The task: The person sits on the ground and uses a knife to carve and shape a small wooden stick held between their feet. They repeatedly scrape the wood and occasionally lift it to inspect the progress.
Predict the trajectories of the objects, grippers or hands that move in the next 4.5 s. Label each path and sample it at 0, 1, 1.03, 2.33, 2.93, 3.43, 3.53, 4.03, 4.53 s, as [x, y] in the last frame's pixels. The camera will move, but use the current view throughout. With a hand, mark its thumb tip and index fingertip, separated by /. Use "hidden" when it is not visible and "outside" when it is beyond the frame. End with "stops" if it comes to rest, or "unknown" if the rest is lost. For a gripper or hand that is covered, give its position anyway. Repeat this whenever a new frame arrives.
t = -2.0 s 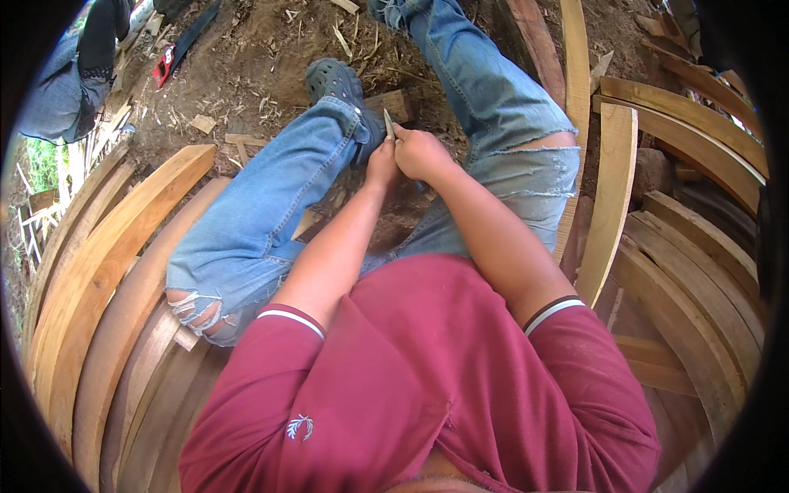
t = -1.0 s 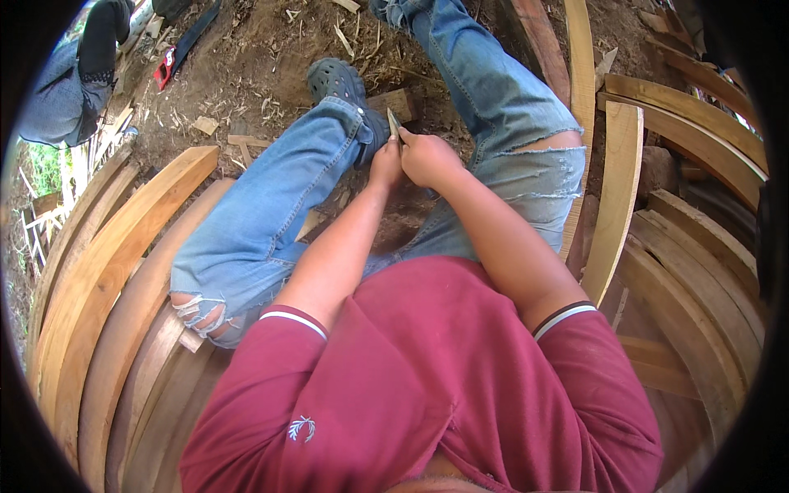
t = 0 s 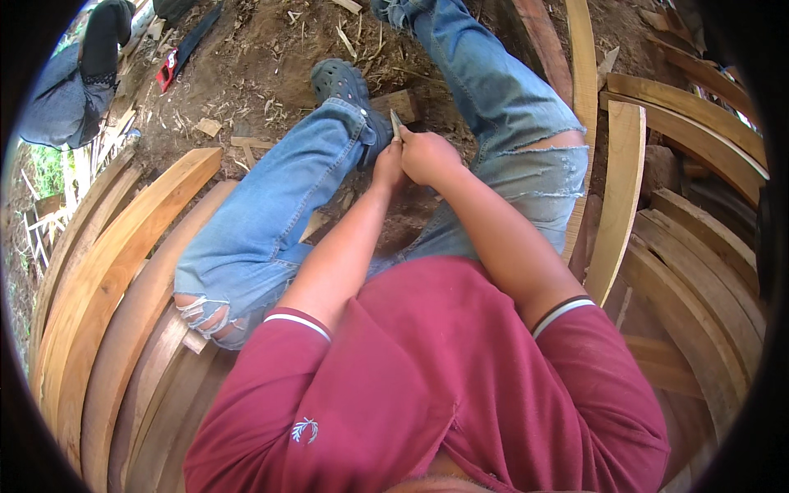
small pointed wooden stick: [396, 128] [398, 129] [397, 128] [397, 131] [395, 128] [395, 130] [393, 126] [394, 128] [374, 96]
carving knife: [402, 129] [405, 131] [403, 131] [404, 131] [403, 126] [404, 131] [402, 125] [402, 129] [415, 94]
left hand: [394, 133]/[414, 143] [396, 135]/[410, 146] [395, 135]/[411, 145] [399, 135]/[411, 146] [393, 135]/[407, 147] [396, 135]/[408, 146] [394, 135]/[409, 145] [393, 135]/[406, 146] [371, 105]/[389, 123]
right hand: [407, 145]/[405, 131] [413, 149]/[409, 136] [411, 146]/[407, 134] [409, 144]/[408, 135] [404, 142]/[406, 134] [410, 145]/[408, 136] [408, 144]/[406, 134] [408, 148]/[406, 134] [418, 108]/[419, 104]

